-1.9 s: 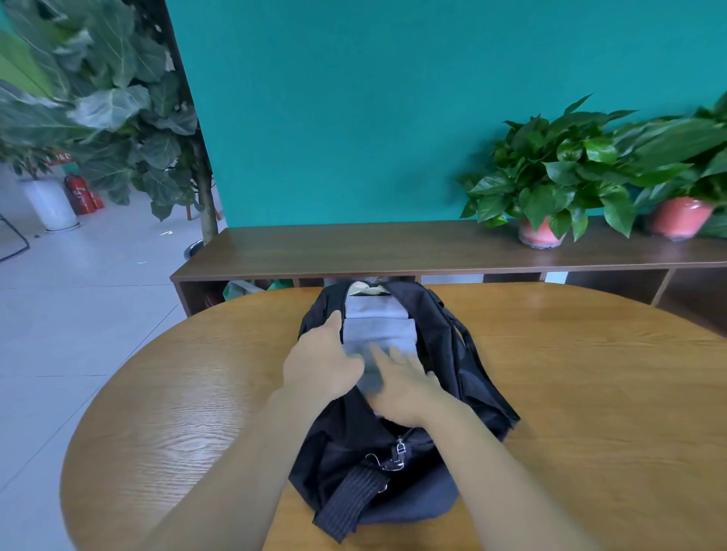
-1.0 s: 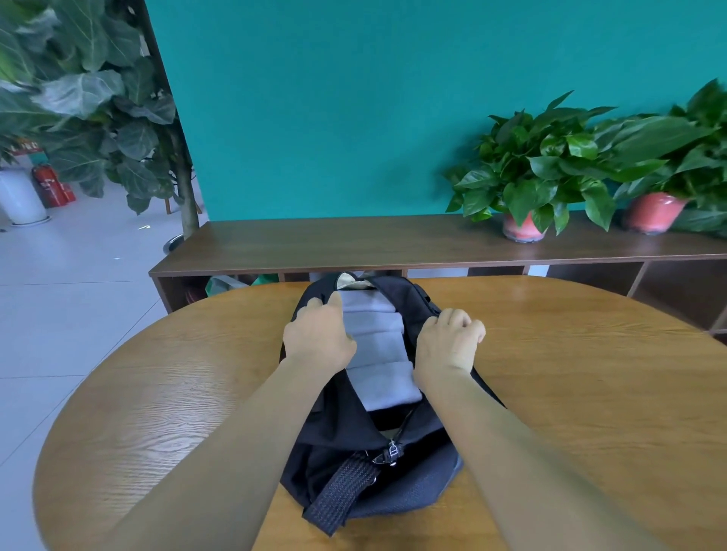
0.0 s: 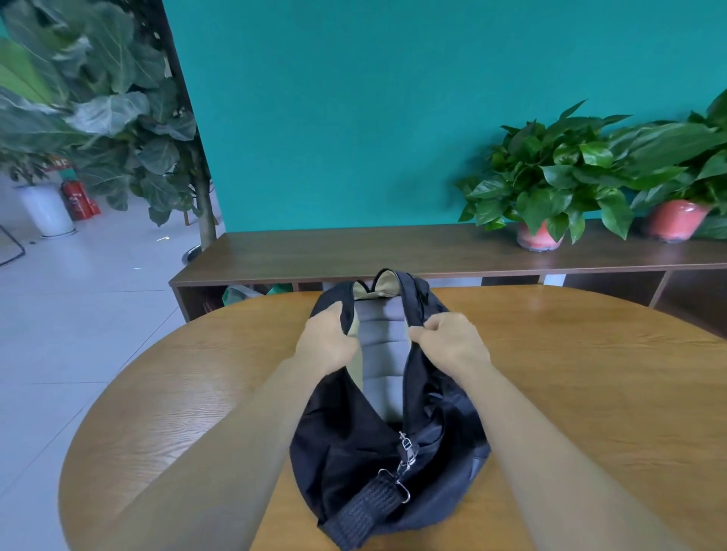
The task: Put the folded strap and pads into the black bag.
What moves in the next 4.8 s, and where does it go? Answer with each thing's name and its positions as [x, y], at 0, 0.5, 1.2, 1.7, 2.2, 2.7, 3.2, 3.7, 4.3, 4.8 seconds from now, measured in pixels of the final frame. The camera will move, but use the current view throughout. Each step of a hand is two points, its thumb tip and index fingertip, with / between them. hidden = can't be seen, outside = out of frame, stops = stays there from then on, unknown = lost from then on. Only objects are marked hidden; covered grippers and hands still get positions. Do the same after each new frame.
black duffel bag: [386, 409] [379, 391] [393, 406] [391, 393] [402, 390] [415, 359] [386, 369] [396, 376] [390, 374] [385, 370]
left hand: [350, 338]/[347, 318] [358, 290]/[363, 260] [371, 307]/[380, 311] [368, 298]/[375, 312] [378, 305]/[380, 315] [388, 301]/[382, 298] [350, 312]/[338, 312] [331, 318]/[295, 333] [288, 300]/[291, 298] [295, 344]/[283, 331]
right hand: [416, 332]/[431, 339] [412, 293]/[412, 302] [379, 346]/[404, 358] [390, 423]/[401, 412] [446, 357]/[446, 365] [480, 311]/[477, 308] [442, 289]/[446, 297] [459, 304]/[455, 307] [456, 302]/[449, 305] [457, 301]/[445, 299]

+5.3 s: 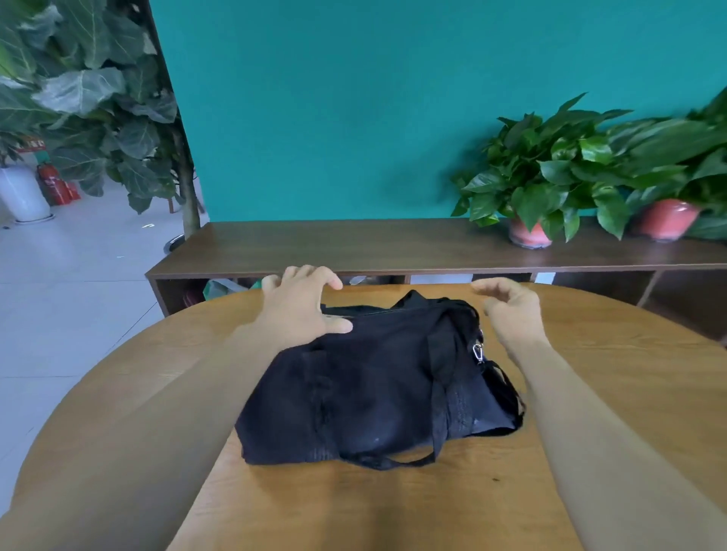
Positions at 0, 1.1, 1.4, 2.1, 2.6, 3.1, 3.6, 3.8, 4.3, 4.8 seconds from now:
black duffel bag: [375, 384] [386, 384] [385, 380] [392, 381] [394, 387] [390, 381] [418, 375] [401, 374] [398, 382] [387, 382]
left hand: [352, 315]/[341, 285] [501, 324]/[502, 328] [503, 324]/[499, 326] [493, 311]/[503, 318] [465, 307]/[476, 316] [477, 310]/[477, 311] [355, 281]/[366, 285] [329, 286]/[338, 292] [322, 291]/[331, 296] [254, 311]/[269, 312]
right hand: [492, 309]/[474, 290] [487, 337]/[481, 331] [506, 327]/[508, 324] [513, 333]/[511, 338] [476, 317]/[474, 310] [483, 308]/[481, 320] [508, 301]/[505, 316] [484, 296]/[478, 295] [350, 307]/[347, 300] [359, 297]/[352, 297]

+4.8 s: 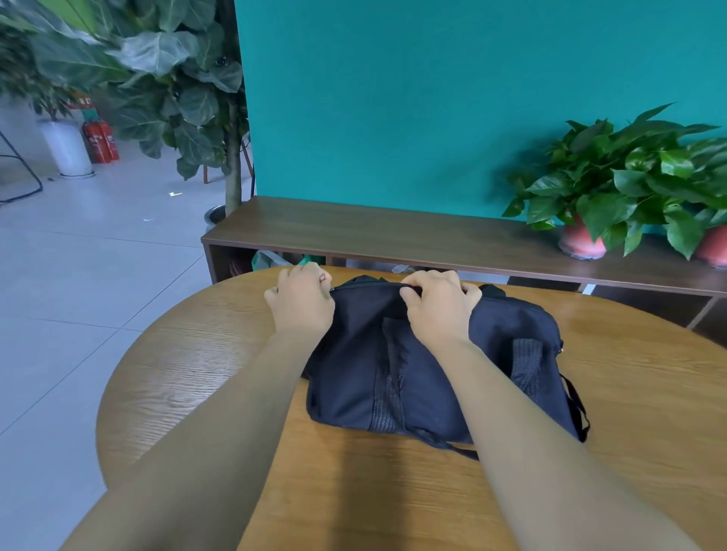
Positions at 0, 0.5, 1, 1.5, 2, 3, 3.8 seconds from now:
black duffel bag: [437, 366] [435, 369] [446, 362] [446, 351] [427, 275] [396, 160] [395, 203]
left hand: [308, 285]/[323, 288] [398, 293]/[384, 260] [398, 278]/[382, 292] [405, 257]/[378, 275] [393, 197]/[381, 202] [373, 124]/[361, 130] [366, 178]/[377, 162]
right hand: [412, 281]/[403, 281] [453, 300]/[466, 268] [488, 298]/[501, 307] [480, 266]/[518, 281] [469, 205]/[494, 213] [427, 125]/[444, 129] [423, 178]/[429, 168]

